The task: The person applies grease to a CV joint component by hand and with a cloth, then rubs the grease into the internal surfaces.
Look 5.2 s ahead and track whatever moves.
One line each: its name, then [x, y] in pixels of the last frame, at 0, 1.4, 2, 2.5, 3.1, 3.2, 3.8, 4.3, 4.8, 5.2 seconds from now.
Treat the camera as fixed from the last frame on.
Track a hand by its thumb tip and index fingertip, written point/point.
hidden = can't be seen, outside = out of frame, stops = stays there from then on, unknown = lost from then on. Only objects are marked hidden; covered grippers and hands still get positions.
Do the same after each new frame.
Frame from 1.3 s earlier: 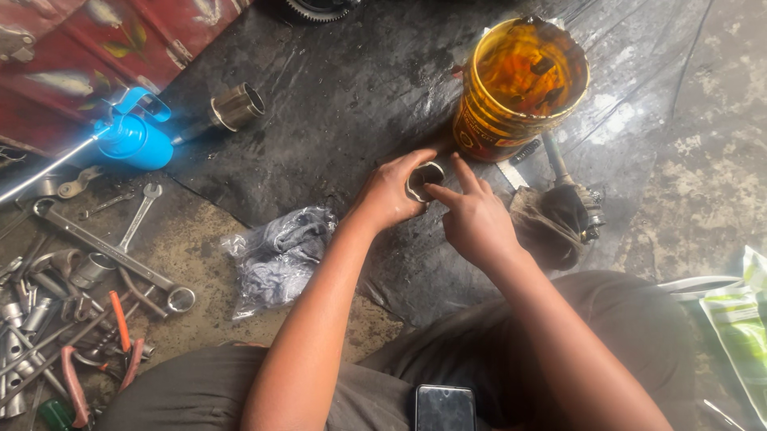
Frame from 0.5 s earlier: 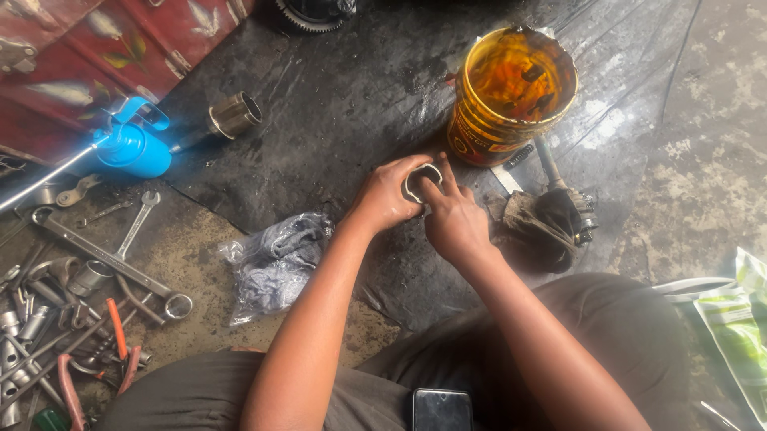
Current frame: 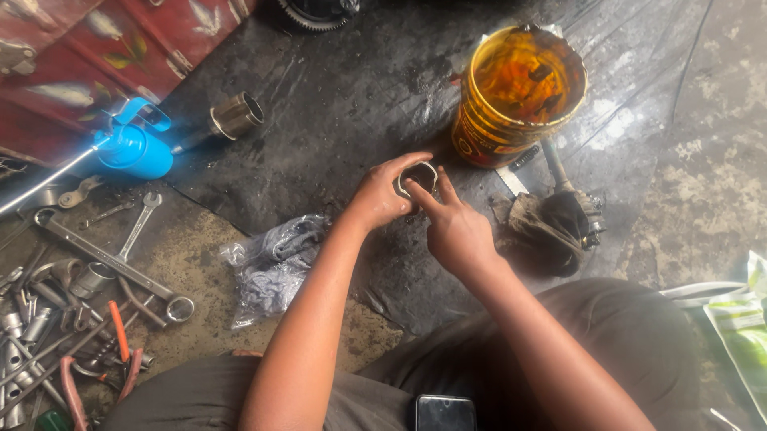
lobed metal CV joint housing: [416, 181] [405, 178] [419, 197] [431, 200] [449, 213] [450, 213] [429, 209] [415, 201] stops
left hand: [414, 205]/[428, 154] [411, 207]/[419, 160] [407, 208]/[430, 174] [430, 214]/[437, 179] [428, 215]/[458, 188] [430, 211]/[461, 189] [412, 224]/[433, 191] [416, 224]/[428, 184] [414, 227]/[421, 189] [413, 227]/[421, 190]
right hand: [440, 227]/[410, 182] [428, 218]/[453, 147] [429, 217]/[443, 149] [457, 230]/[448, 182] [435, 250]/[429, 232] [439, 251]/[431, 233] [437, 242]/[421, 215] [433, 218]/[427, 166] [534, 152]/[528, 107] [528, 171]/[511, 135]

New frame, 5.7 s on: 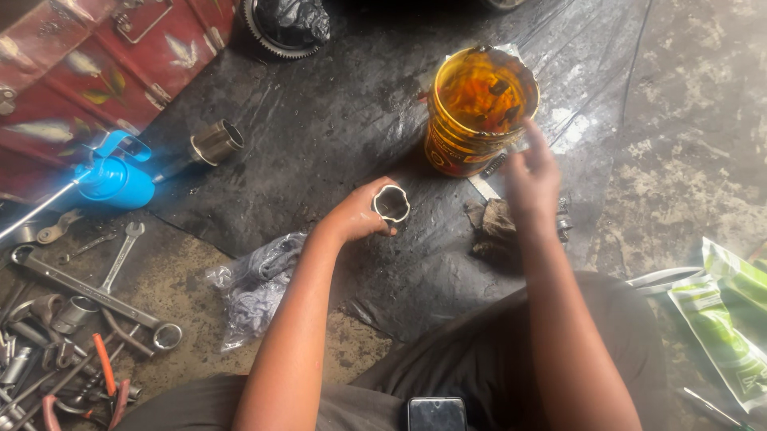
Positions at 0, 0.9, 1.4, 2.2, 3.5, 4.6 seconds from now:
lobed metal CV joint housing: [391, 205] [386, 204] [402, 221] [404, 225] [376, 199] [368, 204]
dirty brown rag: [495, 230] [495, 230] [495, 230] [495, 230] [495, 230] [453, 223]
left hand: [395, 233]/[398, 196] [390, 229]/[396, 198] [394, 240]/[414, 206] [389, 241]/[419, 214] [376, 226]/[389, 188] [447, 214]/[448, 199]
right hand: [514, 156]/[533, 114] [441, 217]/[446, 176] [434, 233]/[429, 206] [412, 252]/[404, 238] [526, 159]/[517, 146] [478, 180]/[457, 179]

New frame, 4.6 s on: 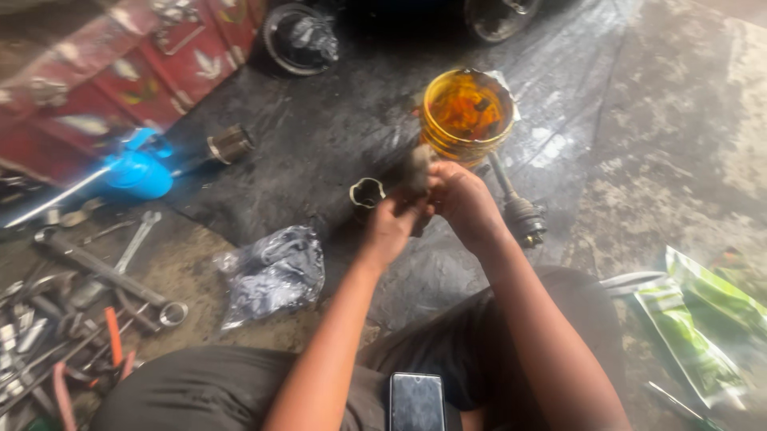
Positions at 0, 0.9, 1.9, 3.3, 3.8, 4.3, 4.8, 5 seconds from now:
dirty brown rag: [416, 182] [370, 184] [274, 170] [361, 174] [385, 176] [356, 156] [396, 284] [376, 279]
left hand: [424, 198]/[426, 187] [393, 171]/[387, 183] [192, 126]/[231, 139] [341, 157]/[364, 139] [401, 183]/[397, 169] [386, 161]/[383, 178] [407, 221]/[401, 226] [403, 246]/[367, 244]
right hand: [450, 170]/[433, 170] [422, 179]/[374, 174] [366, 304]/[353, 243] [501, 167]/[431, 142] [441, 186]/[384, 185] [476, 168]/[414, 155] [525, 151]/[468, 123] [514, 152]/[462, 127]

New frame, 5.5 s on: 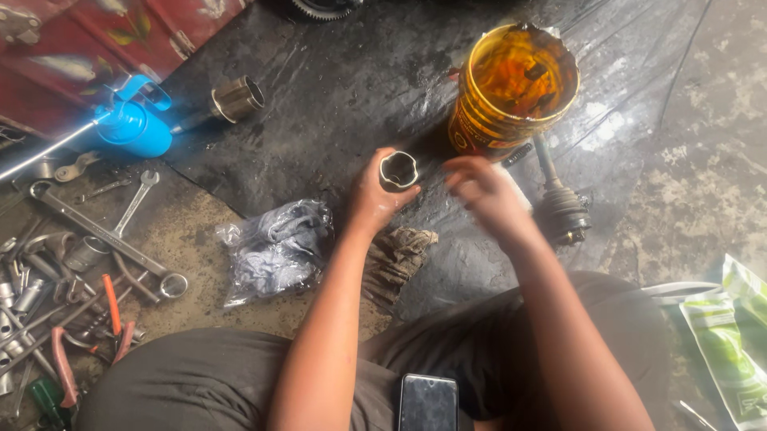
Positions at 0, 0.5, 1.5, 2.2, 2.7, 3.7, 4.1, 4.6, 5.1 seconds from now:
lobed metal CV joint housing: [398, 171] [406, 177] [408, 268] [372, 206] [376, 204] [411, 229] [399, 238] [410, 221] [409, 208]
dirty brown rag: [395, 263] [415, 233] [397, 286] [414, 211] [465, 192] [439, 203] [412, 258] [431, 250] [478, 192]
left hand: [419, 190]/[396, 152] [403, 187]/[406, 151] [391, 259]/[398, 234] [390, 190]/[389, 161] [388, 215]/[382, 179] [389, 238]/[411, 209] [393, 234]/[412, 210] [408, 219]/[408, 197] [424, 224]/[412, 182]
right hand: [457, 183]/[451, 166] [448, 181]/[446, 180] [409, 265]/[405, 262] [443, 200]/[439, 201] [475, 208]/[476, 205] [428, 235]/[415, 230] [412, 251]/[415, 237] [421, 225]/[411, 228] [482, 156]/[476, 166]

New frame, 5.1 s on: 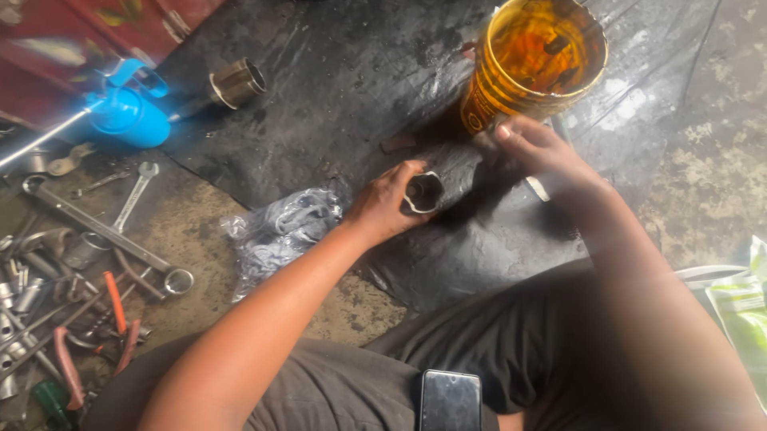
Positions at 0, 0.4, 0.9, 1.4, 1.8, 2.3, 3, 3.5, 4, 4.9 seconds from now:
lobed metal CV joint housing: [421, 193] [422, 192] [415, 177] [407, 183] hidden hidden hidden hidden [451, 183] [434, 180]
dirty brown rag: [494, 174] [462, 177] [460, 148] [407, 171] [406, 178] [437, 201] [442, 195] [439, 189] [512, 178] [447, 181]
left hand: [434, 210]/[421, 165] [428, 214]/[421, 167] [429, 203]/[413, 151] [423, 202]/[416, 171] [432, 193]/[415, 168] [450, 208]/[448, 188] [455, 198]/[453, 186] [450, 190]/[450, 175] [444, 191]/[443, 165] [438, 192]/[438, 162]
right hand: [498, 134]/[490, 146] [459, 186]/[449, 177] [496, 166]/[467, 108] [411, 170]/[395, 120] [403, 164]/[394, 157] [456, 208]/[441, 164] [476, 206]/[470, 192] [474, 196]/[463, 177] [522, 160]/[537, 132] [462, 201]/[454, 168]

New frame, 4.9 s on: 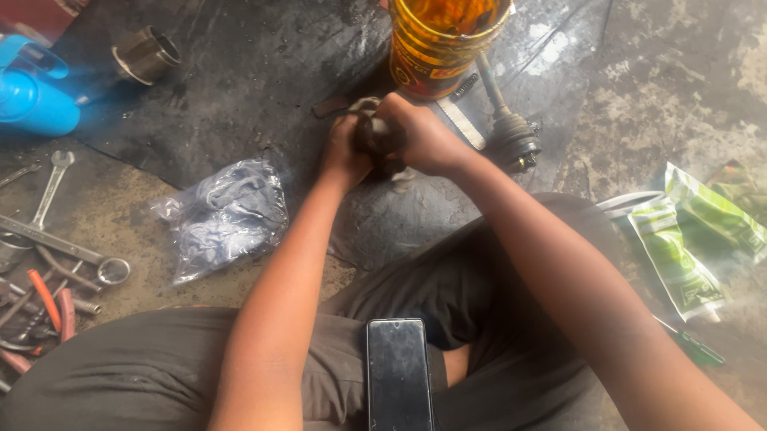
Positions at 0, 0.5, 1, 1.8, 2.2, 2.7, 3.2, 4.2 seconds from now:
lobed metal CV joint housing: [369, 135] [385, 138] [362, 127] [364, 116] [367, 92] [390, 135] [374, 132] hidden
dirty brown rag: [378, 132] [396, 155] [376, 129] [396, 105] [425, 125] [438, 91] [400, 95] [427, 127]
left hand: [375, 147]/[371, 115] [388, 140]/[384, 114] [375, 139]/[369, 111] [381, 132]/[359, 107] [379, 138]/[375, 75] [364, 159]/[398, 121] [349, 158]/[384, 121] [382, 122]/[398, 60]
right hand: [395, 150]/[383, 117] [397, 139]/[411, 85] [373, 141]/[360, 100] [398, 120]/[393, 97] [460, 56]/[430, 81] [468, 48]/[431, 61] [399, 124]/[384, 65] [462, 45]/[417, 57]

